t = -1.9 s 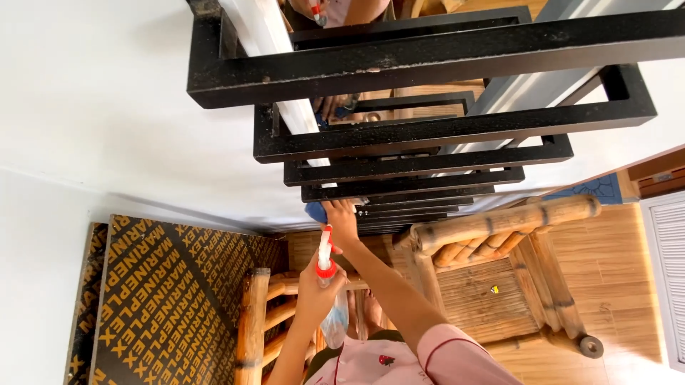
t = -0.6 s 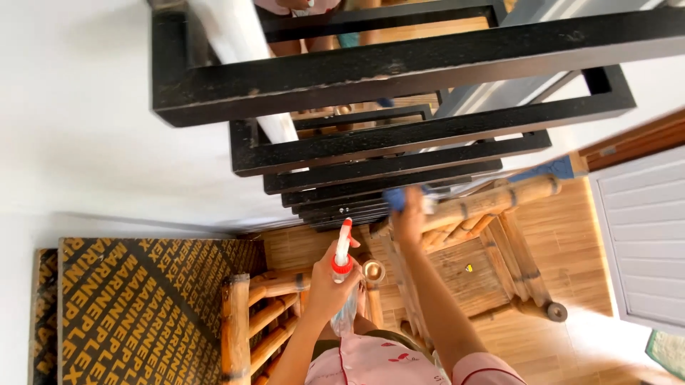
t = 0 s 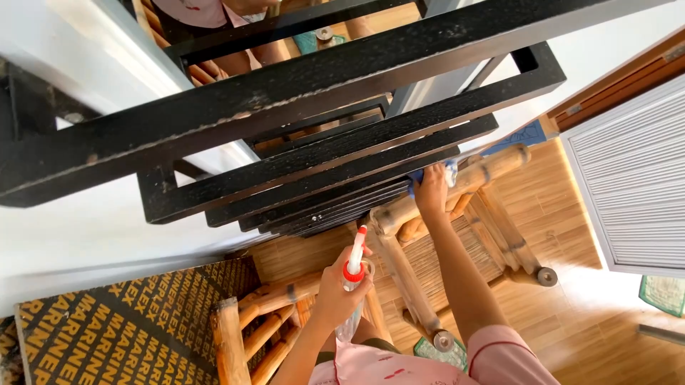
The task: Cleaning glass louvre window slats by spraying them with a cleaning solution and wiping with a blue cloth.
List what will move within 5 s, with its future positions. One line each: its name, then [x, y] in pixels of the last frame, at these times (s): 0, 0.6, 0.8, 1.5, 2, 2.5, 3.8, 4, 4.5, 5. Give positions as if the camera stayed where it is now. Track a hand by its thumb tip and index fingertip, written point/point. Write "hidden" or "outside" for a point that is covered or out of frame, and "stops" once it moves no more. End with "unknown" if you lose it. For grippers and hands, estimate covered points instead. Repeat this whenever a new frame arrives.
clear spray bottle with red and white trigger: [351, 287] [351, 287] [349, 288] [341, 288] [321, 295] [271, 296] [276, 331] [284, 341] [291, 343] [294, 312]
blue cloth: [430, 176] [426, 180] [428, 180] [422, 182] [405, 188] [359, 203] [259, 235] [253, 237] [390, 201] [397, 192]
left hand: [372, 277]/[369, 254] [370, 278]/[368, 255] [368, 281]/[366, 257] [361, 279]/[357, 257] [338, 283]/[334, 259] [286, 283]/[277, 261] [288, 325]/[266, 300] [300, 330]/[278, 307] [306, 331]/[294, 308] [309, 300]/[301, 279]
right hand: [418, 182]/[425, 171] [417, 179]/[423, 168] [418, 176]/[423, 161] [415, 178]/[419, 169] [394, 191]/[400, 176] [350, 214]/[349, 199] [268, 235]/[246, 222] [265, 239]/[245, 226] [387, 205]/[389, 189] [393, 180]/[400, 168]

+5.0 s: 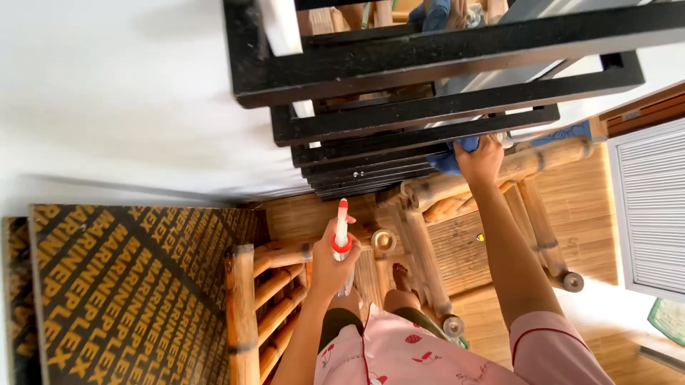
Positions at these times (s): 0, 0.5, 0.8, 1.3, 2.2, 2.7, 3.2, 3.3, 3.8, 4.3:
clear spray bottle with red and white trigger: [341, 250] [380, 241] [411, 254] [426, 262] [415, 304] [445, 293] [423, 250] [416, 245] [384, 257] [366, 244]
blue cloth: [458, 154] [496, 141] [488, 155] [415, 213] [400, 218] [442, 205] [437, 196] [431, 186] [354, 170] [408, 158]
left hand: [358, 241]/[354, 219] [391, 233]/[384, 216] [420, 247]/[411, 232] [435, 252]/[427, 240] [422, 294]/[411, 282] [451, 282]/[440, 269] [431, 240]/[421, 227] [425, 234]/[415, 222] [394, 246]/[382, 233] [377, 235]/[365, 221]
right hand: [456, 140]/[468, 128] [492, 137]/[508, 128] [482, 159]/[498, 146] [413, 212]/[413, 197] [398, 218]/[396, 200] [440, 202]/[440, 183] [444, 203]/[446, 182] [440, 197]/[445, 177] [358, 187]/[350, 163] [418, 179]/[403, 159]

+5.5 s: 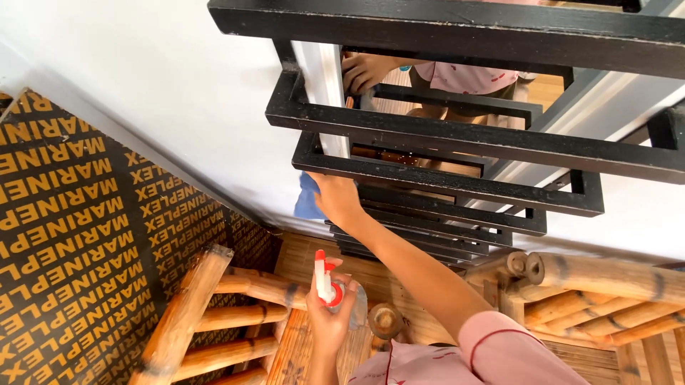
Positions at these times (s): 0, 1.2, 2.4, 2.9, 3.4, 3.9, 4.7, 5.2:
clear spray bottle with red and white trigger: [335, 295] [330, 292] [425, 279] [449, 284] [429, 292] [379, 299] [364, 288] [351, 290]
blue cloth: [311, 198] [298, 190] [499, 232] [506, 238] [456, 224] [458, 91] [395, 153] [387, 78]
left hand: [354, 285]/[341, 263] [348, 282]/[332, 259] [448, 276]/[446, 249] [474, 284]/[474, 256] [454, 288]/[450, 260] [402, 296]/[396, 266] [387, 285]/[377, 258] [375, 285]/[363, 257]
right hand: [317, 193]/[314, 168] [321, 200]/[308, 179] [511, 233]/[523, 213] [525, 240]/[535, 225] [480, 212]/[477, 202] [457, 96]/[484, 83] [402, 158]/[379, 159] [376, 97]/[369, 79]

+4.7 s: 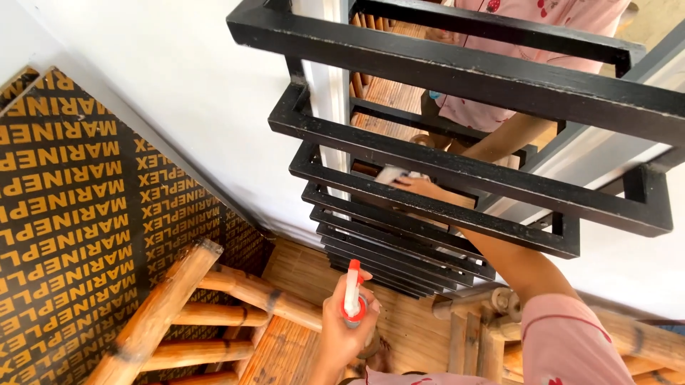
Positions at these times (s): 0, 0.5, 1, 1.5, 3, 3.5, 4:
clear spray bottle with red and white trigger: [354, 306] [341, 306] [329, 306] [329, 309] [345, 292] [324, 272] [327, 291]
blue cloth: [398, 176] [398, 108] [363, 154] [363, 94] [397, 164] [434, 79] [436, 159]
left hand: [376, 305]/[370, 278] [364, 304]/[356, 275] [351, 303]/[338, 275] [351, 309]/[340, 279] [367, 285]/[355, 257] [344, 269]/[337, 239] [350, 286]/[343, 256]
right hand: [405, 183]/[382, 181] [386, 123]/[380, 107] [369, 166]/[355, 153] [354, 97]/[373, 75] [416, 89]/[430, 54] [467, 68]/[479, 41] [442, 163]/[427, 151]

